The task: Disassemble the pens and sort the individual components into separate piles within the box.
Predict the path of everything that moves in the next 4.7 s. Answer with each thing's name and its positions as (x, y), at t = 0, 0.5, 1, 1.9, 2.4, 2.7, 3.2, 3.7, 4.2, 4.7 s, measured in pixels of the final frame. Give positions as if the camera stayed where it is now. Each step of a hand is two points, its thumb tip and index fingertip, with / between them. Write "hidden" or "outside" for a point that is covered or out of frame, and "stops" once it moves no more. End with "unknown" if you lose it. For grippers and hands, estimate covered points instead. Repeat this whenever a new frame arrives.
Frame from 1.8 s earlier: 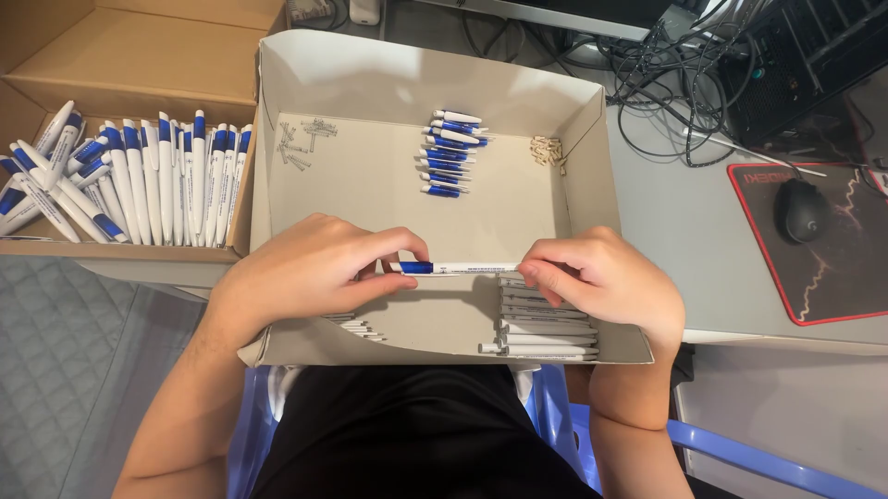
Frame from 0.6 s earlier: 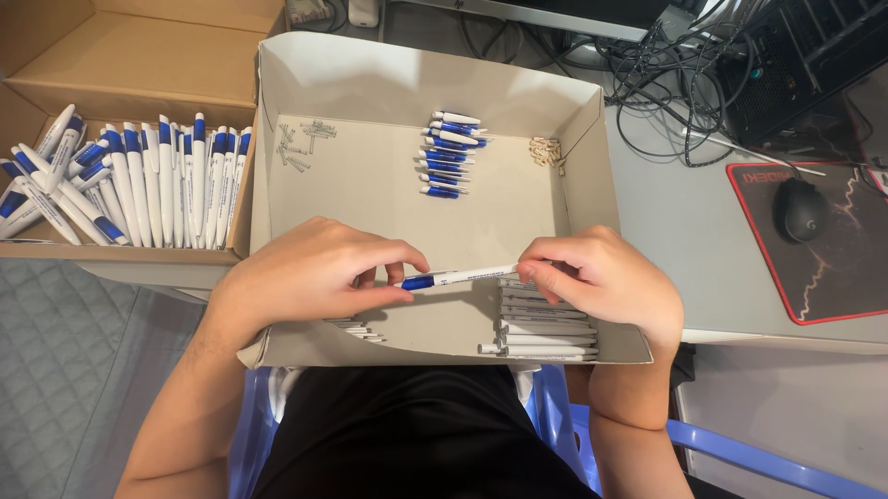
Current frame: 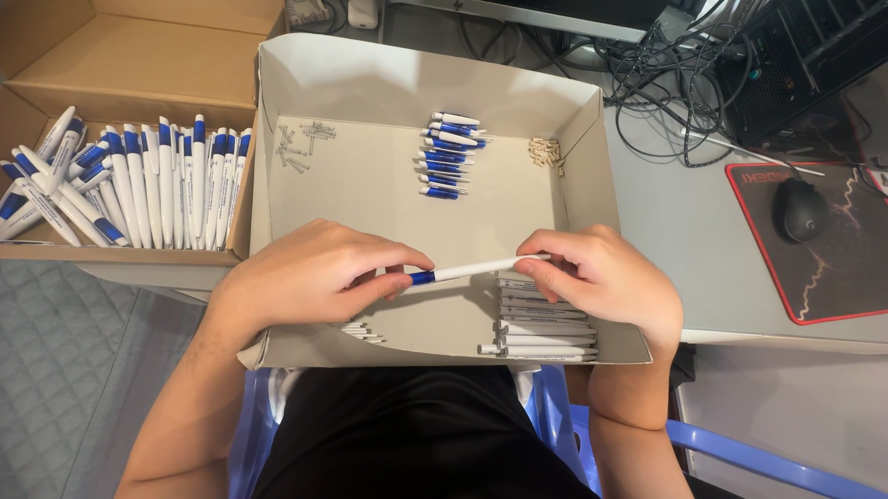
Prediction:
left hand: (405, 276)/(428, 275) (410, 286)/(425, 272) (406, 281)/(421, 274) (405, 273)/(406, 284) stops

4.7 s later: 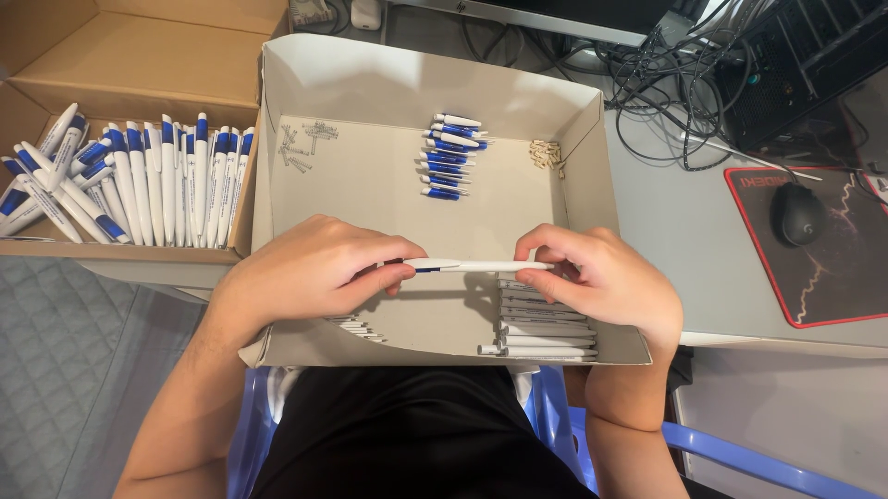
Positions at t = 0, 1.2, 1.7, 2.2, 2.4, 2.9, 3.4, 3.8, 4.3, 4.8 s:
white pen barrel: (491, 265) (502, 263) (506, 259) (508, 252) (510, 251) (506, 258) (499, 271) (499, 268) (507, 261) (518, 256)
blue pen top with white clip: (426, 265) (419, 252) (407, 236) (395, 214) (391, 206) (387, 199) (398, 252) (395, 243) (396, 235) (393, 228)
thin white ink refill: hidden hidden (442, 249) (439, 233) (440, 229) (434, 244) (429, 268) (428, 262) (427, 258) (431, 254)
left hand: (408, 268)/(408, 280) (403, 262)/(420, 250) (390, 243)/(410, 231) (378, 225)/(402, 214) (369, 228)/(392, 209) (362, 205)/(387, 216) (402, 280)/(396, 255) (401, 272)/(393, 248) (387, 270)/(386, 244) (382, 265)/(385, 239)
right hand: (529, 272)/(516, 265) (536, 270)/(524, 269) (535, 269)/(524, 271) (539, 264)/(522, 268) (542, 264)/(525, 266) (537, 270)/(522, 272) (530, 276)/(517, 278) (531, 274)/(519, 278) (541, 265)/(525, 274) (549, 259)/(540, 274)

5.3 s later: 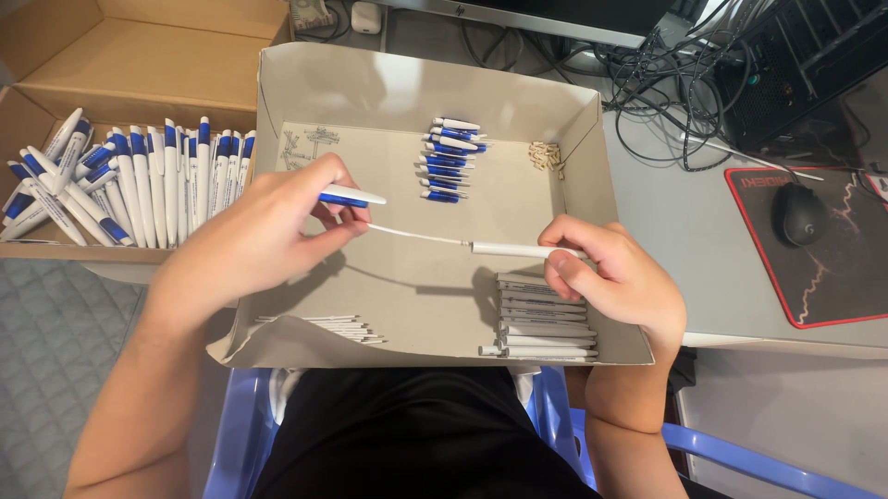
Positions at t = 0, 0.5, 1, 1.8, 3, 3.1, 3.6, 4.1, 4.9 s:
white pen barrel: (524, 251) (530, 242) (532, 243) (532, 254) (536, 302) (534, 311) (540, 333) (539, 332) (538, 340)
blue pen top with white clip: (348, 197) (321, 192) (341, 240) (332, 285) (359, 137) (347, 130) (334, 119) (376, 112) (431, 171)
thin white ink refill: (415, 234) (401, 223) (385, 271) (330, 318) stops
left hand: (357, 233)/(341, 217) (339, 227)/(317, 211) (330, 263)/(311, 253) (308, 280)/(313, 273) (316, 136)/(328, 133) (305, 127)/(315, 126) (279, 116)/(294, 129) (384, 126)/(347, 112) (403, 173)/(398, 173)
right hand: (554, 252)/(556, 266) (558, 247)/(559, 264) (559, 248)/(559, 266) (557, 256)/(549, 273) (558, 286)/(556, 292) (561, 296)/(561, 301) (561, 335)/(575, 333) (564, 333)/(576, 331) (554, 337)/(573, 329)

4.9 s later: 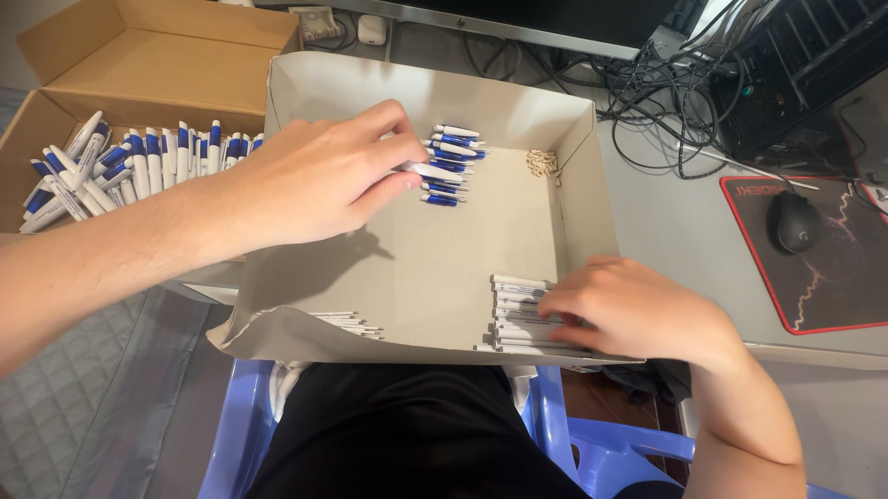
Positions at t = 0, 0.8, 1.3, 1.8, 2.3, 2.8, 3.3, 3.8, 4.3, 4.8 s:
blue pen top with white clip: (431, 173) (466, 207) (485, 196) (490, 203) (486, 201) (468, 211) (443, 156) stops
left hand: (405, 175)/(400, 175) (460, 214)/(465, 210) (480, 199)/(477, 192) (474, 193)/(477, 211) (473, 198)/(468, 191) (441, 209)/(442, 209) (416, 156)/(418, 154) (425, 158)/(422, 159) (387, 128)/(412, 136) (146, 103)/(170, 83)
right hand: (550, 338)/(569, 330) (483, 222)/(461, 208) (489, 226)/(475, 208) (481, 224)/(469, 230) (481, 228)/(472, 243) (491, 231)/(478, 244) (528, 168)/(538, 184) (535, 162)/(563, 168) (532, 156)/(558, 177) (528, 175)/(515, 190)

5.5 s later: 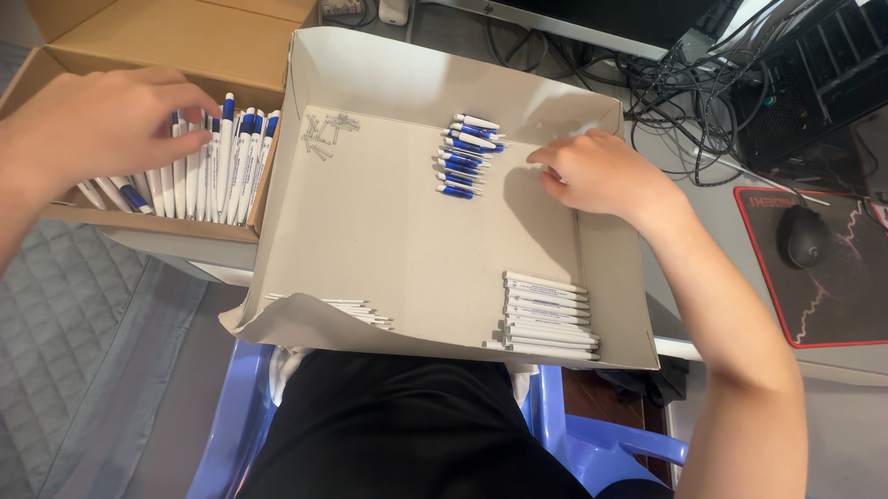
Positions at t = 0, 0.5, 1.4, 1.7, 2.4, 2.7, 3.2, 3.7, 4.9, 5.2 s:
white and blue ballpoint pen: (240, 164) (239, 163) (244, 156) (232, 134) (458, 228) (473, 229) (478, 245) (481, 244) (479, 254) (480, 257)
left hand: (203, 133)/(210, 119) (246, 135)/(237, 110) (252, 130)/(251, 102) (238, 110)/(240, 67) (428, 228)/(422, 215) (448, 230)/(432, 223) (420, 253)/(433, 228) (428, 249)/(438, 238) (423, 258)/(431, 260) (423, 262)/(413, 279)
right hand: (549, 173)/(534, 163) (551, 252)/(542, 257) (543, 255)/(536, 262) (543, 255)/(537, 264) (526, 274)/(524, 234) (527, 268)/(516, 259) (543, 250)/(525, 263) (550, 244)/(541, 275) (542, 248)/(551, 283) (542, 251)/(550, 282)

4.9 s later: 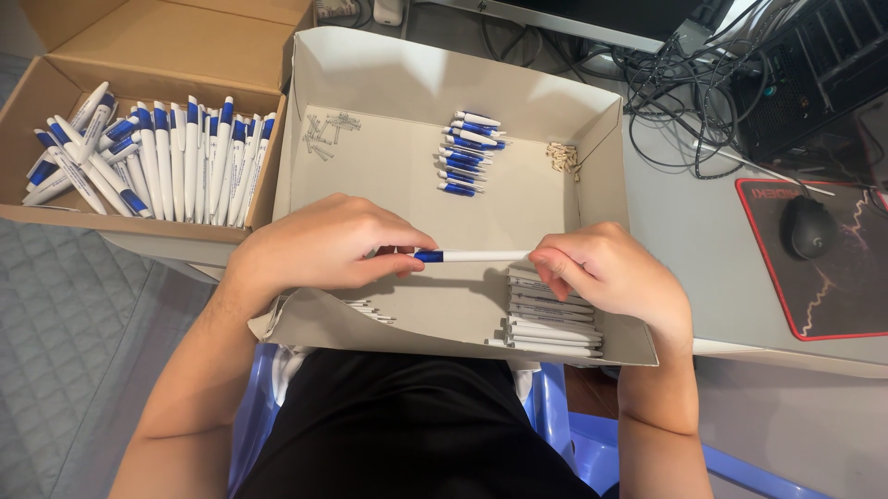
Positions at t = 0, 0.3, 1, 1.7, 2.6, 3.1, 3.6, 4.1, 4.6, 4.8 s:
left hand: (417, 261)/(426, 262) (418, 265)/(409, 282) (423, 262)/(429, 246) (421, 260)/(433, 241) (424, 245)/(440, 243) (421, 250)/(434, 242) (419, 243)/(434, 249) (418, 243)/(431, 253) (421, 246)/(431, 256) (420, 247)/(425, 259)
right hand: (537, 248)/(547, 283) (537, 250)/(546, 282) (539, 247)/(545, 280) (541, 245)/(550, 280) (538, 251)/(541, 274) (539, 252)/(540, 273) (544, 245)/(546, 278) (540, 260)/(540, 256) (543, 246)/(536, 272) (540, 257)/(531, 262)

